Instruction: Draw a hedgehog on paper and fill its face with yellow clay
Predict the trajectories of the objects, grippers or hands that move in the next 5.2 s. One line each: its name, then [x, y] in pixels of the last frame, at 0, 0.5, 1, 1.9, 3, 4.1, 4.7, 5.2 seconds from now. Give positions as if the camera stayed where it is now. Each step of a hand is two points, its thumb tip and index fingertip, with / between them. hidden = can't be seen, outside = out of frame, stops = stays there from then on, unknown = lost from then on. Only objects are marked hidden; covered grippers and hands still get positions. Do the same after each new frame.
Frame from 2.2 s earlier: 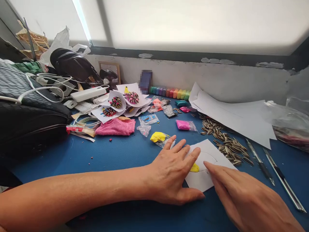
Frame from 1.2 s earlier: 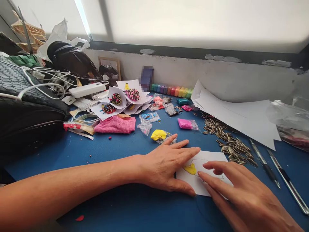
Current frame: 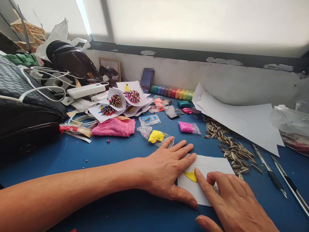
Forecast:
right hand: [195, 213]/[196, 176] [208, 190]/[198, 173] [208, 186]/[193, 173] [210, 186]/[193, 173] [215, 184]/[197, 172] [215, 190]/[199, 175] [210, 183]/[194, 169] [214, 184]/[196, 168]

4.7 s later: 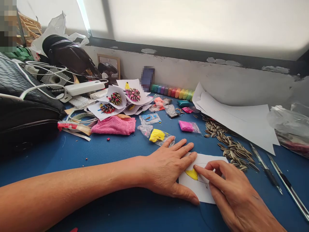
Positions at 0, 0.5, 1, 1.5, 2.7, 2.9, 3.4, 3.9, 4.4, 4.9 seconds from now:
right hand: [211, 181]/[195, 167] [215, 182]/[197, 166] [215, 180]/[198, 168] [214, 182]/[195, 170] [214, 181]/[195, 169] [223, 180]/[200, 168] [217, 180]/[197, 169] [216, 195]/[198, 173] [214, 191]/[198, 172] [215, 188]/[198, 171]

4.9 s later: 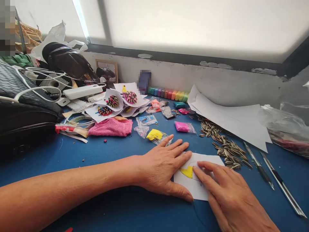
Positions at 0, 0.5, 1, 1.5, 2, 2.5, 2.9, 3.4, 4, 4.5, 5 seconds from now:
right hand: [209, 184]/[193, 168] [210, 182]/[193, 167] [208, 182]/[189, 167] [209, 180]/[189, 165] [210, 181]/[188, 168] [221, 188]/[194, 173] [218, 190]/[193, 175] [202, 190]/[189, 174] [199, 189]/[185, 174] [199, 188]/[187, 171] [197, 192]/[184, 176]

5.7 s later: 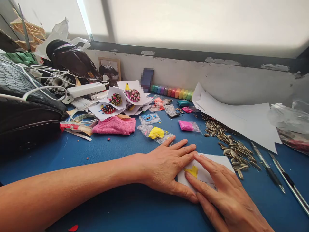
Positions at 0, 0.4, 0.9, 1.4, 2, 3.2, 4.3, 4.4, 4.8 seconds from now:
right hand: [199, 195]/[186, 175] [200, 191]/[189, 170] [203, 188]/[195, 165] [204, 186]/[199, 165] [203, 186]/[196, 166] [202, 189]/[192, 171] [206, 176]/[189, 170] stops

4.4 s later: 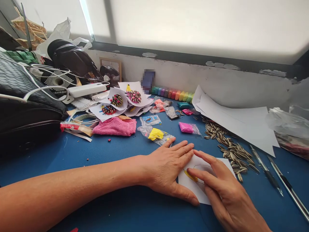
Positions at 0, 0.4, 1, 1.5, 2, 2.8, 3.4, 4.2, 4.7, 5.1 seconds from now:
flattened yellow clay piece: [191, 175] [191, 175] [193, 176] [192, 176] [191, 174] [189, 173] [190, 176] [192, 175] [199, 180] [199, 180]
right hand: [205, 178]/[189, 172] [206, 179]/[189, 171] [213, 179]/[195, 171] [215, 181]/[197, 172] [207, 185]/[192, 175] [207, 183]/[191, 174] [208, 182]/[193, 172] [215, 181]/[196, 168] [215, 180]/[197, 164] [224, 178]/[208, 158]

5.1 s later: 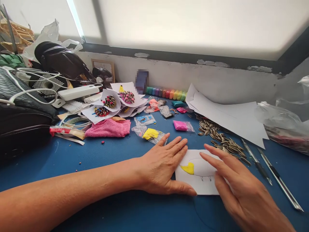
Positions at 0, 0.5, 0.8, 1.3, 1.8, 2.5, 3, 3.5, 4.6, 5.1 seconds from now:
white paper with hedgehog drawing: [199, 174] [201, 173] [201, 176] [199, 175] [194, 175] [194, 165] [200, 173] stops
flattened yellow clay piece: [188, 168] [188, 168] [188, 168] [188, 168] [188, 168] [188, 168] [188, 168] [195, 178] stops
right hand: [216, 172]/[200, 154] [219, 166]/[204, 152] [220, 163]/[213, 148] [217, 160]/[209, 148] [219, 158]/[207, 148] [224, 151]/[217, 150] [211, 172]/[198, 167] [209, 177]/[191, 168] [214, 180]/[192, 168] [212, 177]/[193, 167]

